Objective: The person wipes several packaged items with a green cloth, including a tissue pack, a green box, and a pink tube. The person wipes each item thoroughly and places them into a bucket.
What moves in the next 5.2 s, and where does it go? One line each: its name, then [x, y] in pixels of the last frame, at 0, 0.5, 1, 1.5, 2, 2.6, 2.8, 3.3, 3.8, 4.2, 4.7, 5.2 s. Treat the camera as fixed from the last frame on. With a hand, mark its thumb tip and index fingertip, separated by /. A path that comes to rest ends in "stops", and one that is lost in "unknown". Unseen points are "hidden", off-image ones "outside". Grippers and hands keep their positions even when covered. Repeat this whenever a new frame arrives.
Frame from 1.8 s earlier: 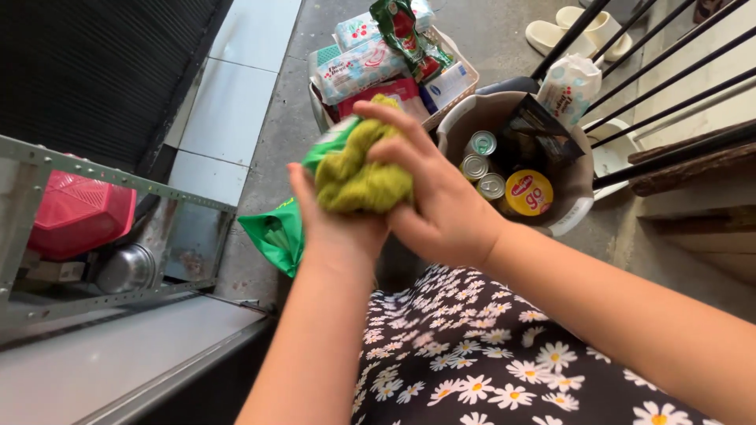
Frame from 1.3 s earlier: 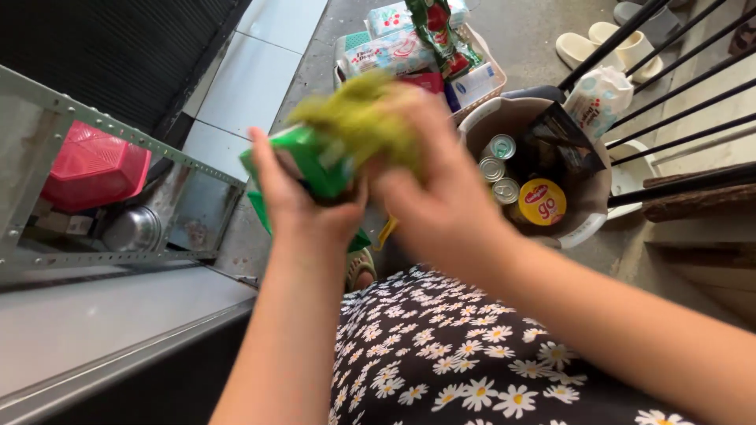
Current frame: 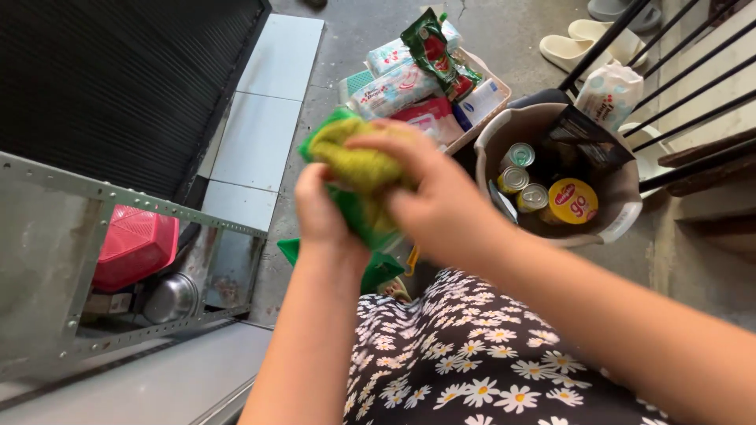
yellow-green cloth: [358, 163] [363, 104] [364, 109] [382, 158] [388, 180] [403, 148] [423, 97] [381, 153] [399, 122] [415, 103] [415, 84] [501, 123]
green tissue pack: [352, 195] [402, 209] [405, 212] [411, 237] [410, 237] [407, 236] [441, 212] [433, 190] [425, 171] [420, 157] [437, 161] [303, 149]
left hand: [323, 156]/[357, 140] [333, 142]/[384, 118] [350, 134]/[411, 124] [379, 151]/[426, 146] [365, 144]/[410, 137] [361, 142]/[418, 128] [393, 135]/[446, 148] [418, 176]/[422, 145] [443, 190]/[408, 139] [440, 218]/[401, 129] [439, 203]/[410, 105] [252, 148]/[306, 111]
right hand: [393, 188]/[359, 136] [380, 123]/[352, 61] [380, 128]/[352, 80] [398, 168]/[375, 126] [396, 196]/[377, 149] [422, 162]/[423, 124] [433, 91]/[418, 90] [399, 194]/[386, 145] [396, 165]/[412, 108] [427, 120]/[418, 117] [432, 102]/[417, 106] [524, 89]/[492, 96]

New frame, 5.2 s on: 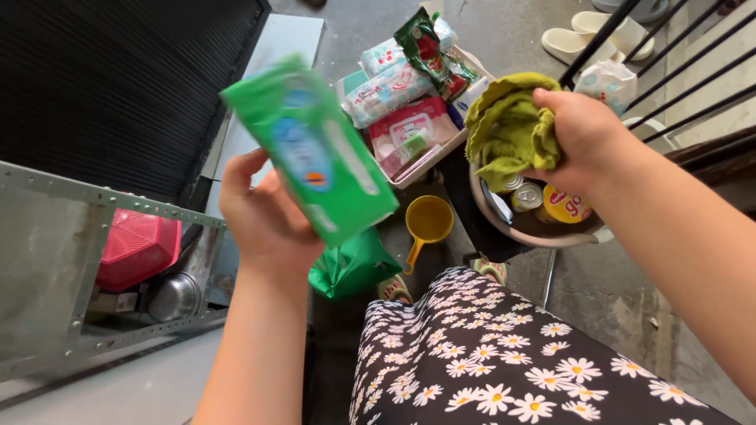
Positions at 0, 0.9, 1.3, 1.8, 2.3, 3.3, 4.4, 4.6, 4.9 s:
yellow-green cloth: [512, 128] [436, 124] [342, 147] [380, 144] [380, 158] [427, 145] [370, 196] [391, 178] [388, 187]
green tissue pack: [310, 151] [366, 158] hidden hidden hidden [350, 145] [377, 205] [381, 213] [356, 206]
left hand: [259, 150]/[314, 113] [383, 177]/[331, 129] [348, 160]/[333, 129] [369, 152]/[349, 117] [375, 166]/[355, 129] [382, 177]/[383, 106] [388, 213]/[367, 190] [383, 216]/[372, 185] [385, 197]/[377, 186]
right hand: [535, 93]/[503, 100] [436, 113]/[422, 97] [373, 219]/[341, 186] [381, 194]/[381, 150] [382, 208]/[383, 169] [397, 126]/[407, 119] [392, 245]/[365, 197] [405, 211]/[390, 162] [385, 234]/[366, 174]

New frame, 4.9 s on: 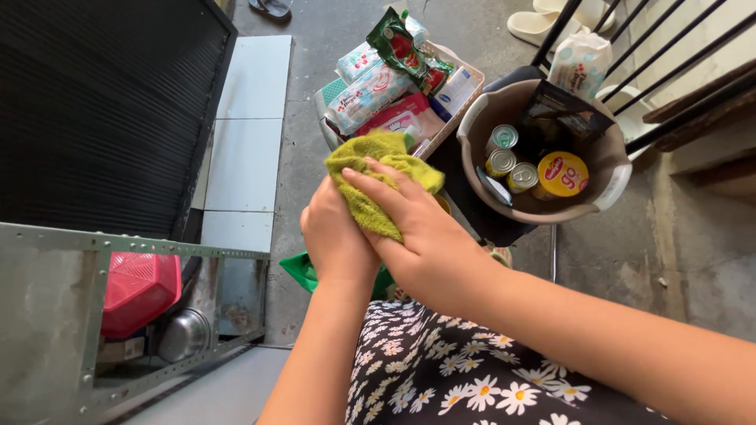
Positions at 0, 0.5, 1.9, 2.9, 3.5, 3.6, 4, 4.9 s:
yellow-green cloth: [378, 177] [390, 172] [494, 241] [494, 268] [513, 225] [510, 225] [538, 211] [515, 217]
green tissue pack: [348, 198] [303, 189] [422, 202] [440, 194] [480, 207] [479, 210] [499, 198] [469, 184]
left hand: [377, 186]/[368, 174] [369, 173]/[350, 147] [416, 184]/[415, 187] [425, 195]/[436, 201] [418, 231]/[383, 205] [420, 233]/[394, 178] [415, 236]/[422, 212] [419, 230]/[422, 213]
right hand: [380, 227]/[354, 165] [367, 217]/[385, 155] [492, 179]/[475, 198] [465, 217]/[466, 228] [479, 236]/[514, 212] [478, 239]/[512, 212] [499, 229]/[536, 207] [492, 212]/[517, 177]

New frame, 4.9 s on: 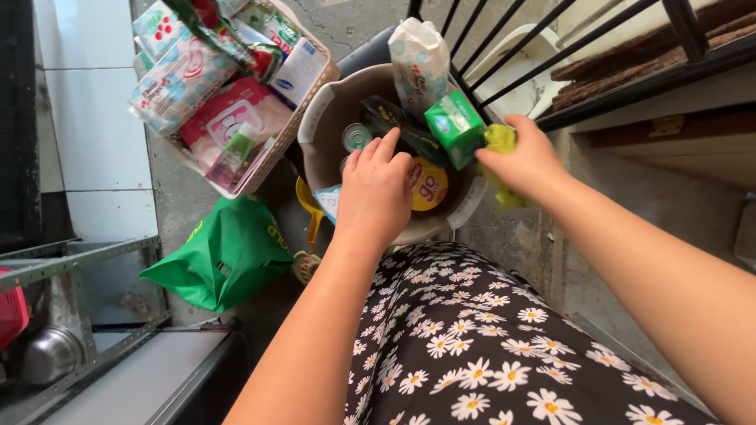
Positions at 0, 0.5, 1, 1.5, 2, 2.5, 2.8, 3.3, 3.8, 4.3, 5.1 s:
yellow-green cloth: [503, 163] [591, 151] [446, 128] [424, 150] [421, 143] [403, 103] [402, 87] [427, 53] [436, 47] [434, 58] [298, 122]
green tissue pack: [456, 128] [693, 41] stops
pink and green tube with white cap: [234, 155] [234, 155] [234, 155] [234, 155] [234, 155] [234, 155] [234, 155] [234, 155] outside outside hidden
left hand: [402, 184]/[404, 165] [396, 189]/[396, 170] [387, 173]/[369, 95] [395, 163]/[380, 143] [374, 120]/[382, 116] [363, 107]/[362, 106] [387, 121]/[386, 101] [370, 74]/[366, 40] [376, 66]/[365, 47] [392, 69]/[381, 48] [244, 118]/[303, 108]
right hand: [479, 158]/[508, 117] [614, 127]/[621, 121] [462, 131]/[454, 102] [456, 137]/[444, 136] [459, 131]/[424, 130] [416, 90]/[387, 81] [397, 115]/[396, 84] [447, 63]/[420, 58] [463, 43]/[431, 52] [423, 91]/[427, 61] [291, 159]/[297, 118]

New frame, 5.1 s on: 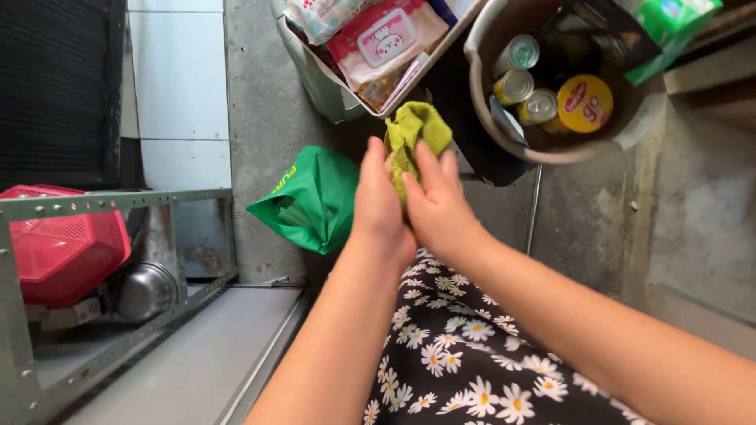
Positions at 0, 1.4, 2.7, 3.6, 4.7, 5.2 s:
yellow-green cloth: [416, 139] [692, 204] outside outside outside outside
left hand: [376, 138]/[427, 128] [623, 157]/[652, 166] outside outside outside outside
right hand: [407, 174]/[413, 136] [715, 210]/[713, 188] outside outside outside outside

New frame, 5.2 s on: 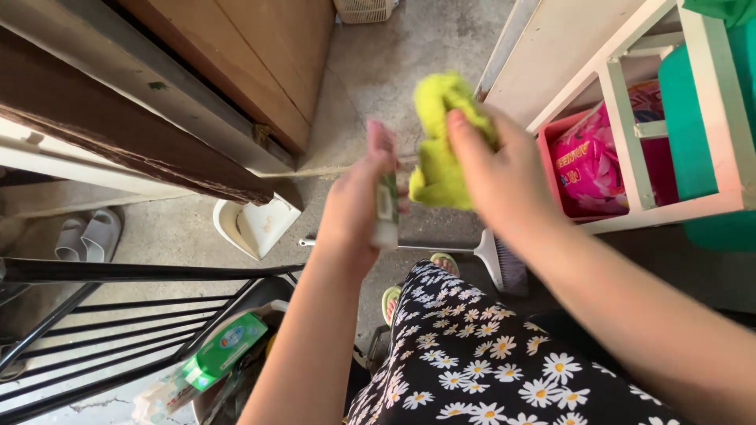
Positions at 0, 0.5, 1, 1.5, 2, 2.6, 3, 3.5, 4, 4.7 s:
yellow-green cloth: [446, 139] [385, 98] [372, 74] [339, 44] [280, 28] [282, 35] [366, 2] [348, 21] [383, 100] [129, 139]
pink and green tube with white cap: [383, 187] [413, 184] [384, 151] hidden hidden hidden [349, 100] [350, 113] [264, 83] [169, 109]
left hand: [393, 159]/[400, 159] [371, 132]/[413, 112] [343, 95]/[397, 86] [294, 40]/[356, 33] [233, 13]/[301, 6] [244, 21]/[304, 11] [306, 28]/[374, 36] [312, 33]/[371, 48] [241, 55]/[277, 56] [139, 144]/[173, 119]
right hand: [450, 125]/[440, 130] [394, 109]/[379, 69] [382, 92]/[372, 55] [347, 67]/[340, 33] [284, 67]/[280, 27] [279, 72]/[285, 34] [355, 40]/[361, 15] [345, 46]/[354, 24] [368, 40]/[370, 64] [173, 174]/[128, 140]

